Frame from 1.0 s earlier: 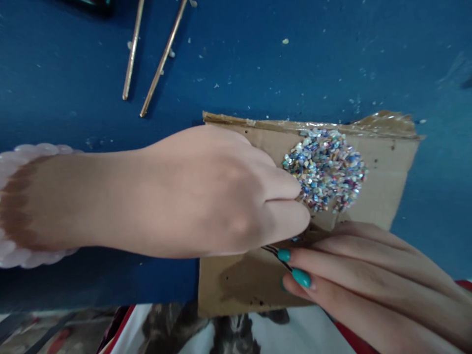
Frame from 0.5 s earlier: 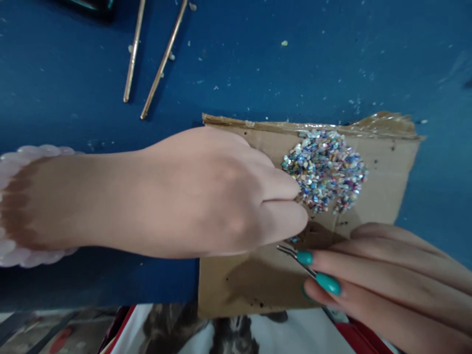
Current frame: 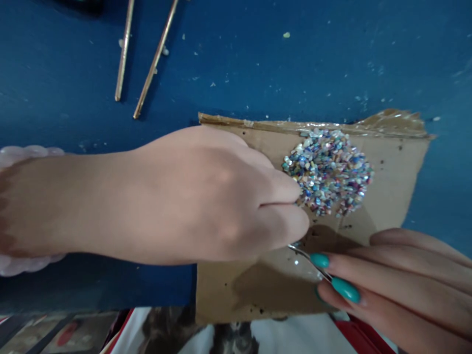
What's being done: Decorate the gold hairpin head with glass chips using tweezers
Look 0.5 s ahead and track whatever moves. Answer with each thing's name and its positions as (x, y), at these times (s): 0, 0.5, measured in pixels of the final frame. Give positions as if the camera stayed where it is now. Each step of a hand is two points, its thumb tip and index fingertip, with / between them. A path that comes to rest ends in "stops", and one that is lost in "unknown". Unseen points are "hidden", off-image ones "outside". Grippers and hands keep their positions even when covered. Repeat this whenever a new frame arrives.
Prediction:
left hand: (263, 217)/(258, 224) (270, 212)/(239, 226)
right hand: (320, 315)/(329, 298) (352, 312)/(315, 301)

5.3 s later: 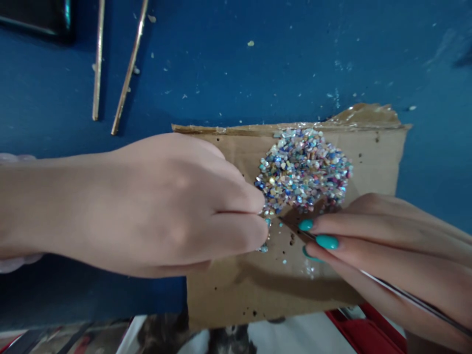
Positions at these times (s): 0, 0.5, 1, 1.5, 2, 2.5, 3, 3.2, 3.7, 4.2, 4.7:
metal tweezers: (369, 276) (372, 285) (362, 288) (363, 293) (366, 291) (365, 291) hidden (366, 294) (367, 288) stops
left hand: (224, 229)/(235, 238) (220, 234)/(235, 239) (220, 229)/(237, 234) (222, 229)/(233, 236) (229, 230)/(226, 236) (221, 217)/(226, 234) (224, 216)/(223, 234) (220, 215)/(222, 234) (222, 217)/(218, 235) (218, 215)/(217, 236) (222, 215)/(215, 235)
right hand: (328, 267)/(305, 258) (348, 286)/(348, 252) (340, 276)/(329, 250) (352, 294)/(317, 261) (345, 282)/(304, 257) (329, 283)/(307, 258) (347, 276)/(314, 260) (344, 278)/(314, 262) (306, 271)/(298, 257) (317, 280)/(302, 256) (312, 274)/(300, 257)

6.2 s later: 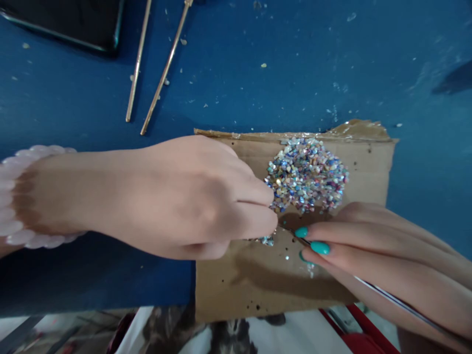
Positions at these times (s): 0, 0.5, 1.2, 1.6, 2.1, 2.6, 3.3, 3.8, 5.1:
metal tweezers: (365, 283) (363, 286) (365, 290) (364, 301) (348, 302) (354, 304) (367, 299) hidden (398, 231)
gold hairpin decorated with blue glass chips: (269, 238) (269, 238) (269, 238) (270, 238) (269, 241) (269, 241) (270, 233) (261, 223) (254, 227)
left hand: (232, 214)/(224, 229) (232, 213)/(224, 229) (230, 214)/(225, 229) (231, 210)/(227, 229) (241, 218)/(229, 230) (240, 222)/(228, 230) (229, 209)/(220, 230) (237, 215)/(239, 227) (226, 219)/(236, 233)
right hand: (335, 290)/(311, 251) (327, 276)/(308, 257) (340, 305)/(309, 261) (322, 302)/(311, 273) unknown

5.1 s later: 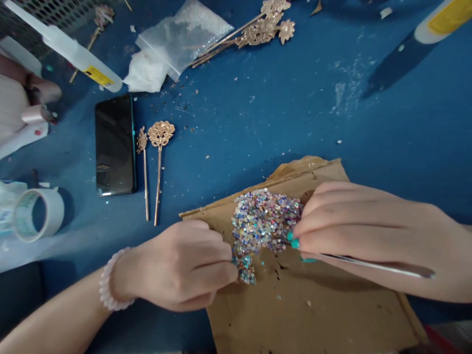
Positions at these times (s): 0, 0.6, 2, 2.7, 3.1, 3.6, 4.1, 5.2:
metal tweezers: (350, 260) (342, 253) (345, 258) (342, 257) (343, 256) (346, 268) (347, 267) (343, 264)
right hand: (321, 239)/(304, 260) (306, 233)/(297, 250) (321, 225)/(301, 249) (317, 225)/(296, 247) (313, 228)/(297, 245) (324, 238)/(295, 249) (328, 241)/(295, 252) (327, 241)/(294, 246)

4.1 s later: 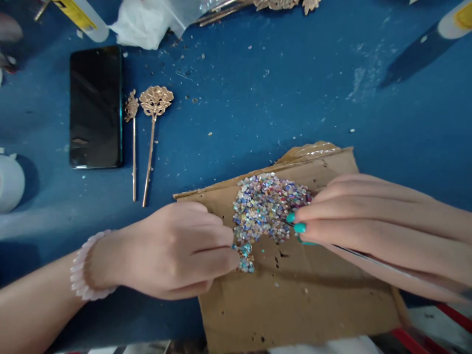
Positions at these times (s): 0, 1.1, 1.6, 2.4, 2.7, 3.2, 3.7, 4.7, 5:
metal tweezers: (358, 255) (355, 251) (356, 251) (333, 321) (317, 321) (307, 320) (318, 319) (332, 325) (376, 324)
gold hairpin decorated with blue glass chips: (244, 258) (245, 258) (245, 257) (247, 258) (248, 260) (251, 268) (250, 269) (249, 263) (246, 262)
left hand: (218, 257)/(230, 265) (222, 259)/(229, 264) (221, 254)/(229, 263) (222, 257)/(229, 262) (223, 252)/(228, 260) (220, 251)/(223, 264) (220, 250)/(219, 267) (221, 249)/(216, 263) (224, 254)/(228, 261)
right hand: (338, 229)/(302, 239) (339, 228)/(300, 234) (338, 233)/(300, 239) (326, 303)/(293, 306) (294, 301)/(277, 306) (305, 306)/(286, 294) (301, 319)/(281, 296) (304, 313)/(290, 302) (311, 281)/(303, 289)

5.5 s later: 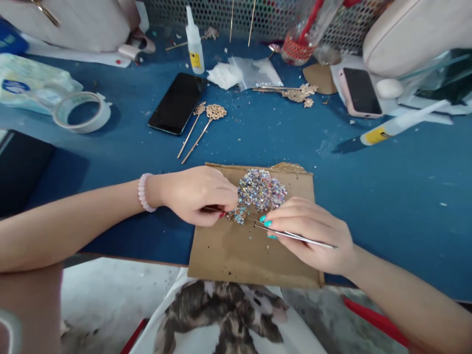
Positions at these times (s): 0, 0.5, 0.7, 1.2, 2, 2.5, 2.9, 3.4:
metal tweezers: (294, 236) (293, 223) (291, 220) (307, 232) (317, 252) (301, 250) stops
gold hairpin decorated with blue glass chips: (237, 215) (239, 211) (239, 211) (235, 204) (233, 211) stops
left hand: (220, 206)/(221, 215) (234, 206)/(222, 209) (234, 210)/(232, 213) (223, 219)/(234, 236) (211, 233)/(214, 259) (216, 240)/(227, 260) (221, 241)/(226, 256) (221, 241)/(219, 242)
right hand: (273, 229)/(269, 231) (275, 218)/(271, 220) (275, 215)/(269, 217) (281, 232)/(277, 231) (286, 256)/(282, 258) (280, 255)/(274, 256) (280, 251)/(274, 255) (284, 250)/(276, 253)

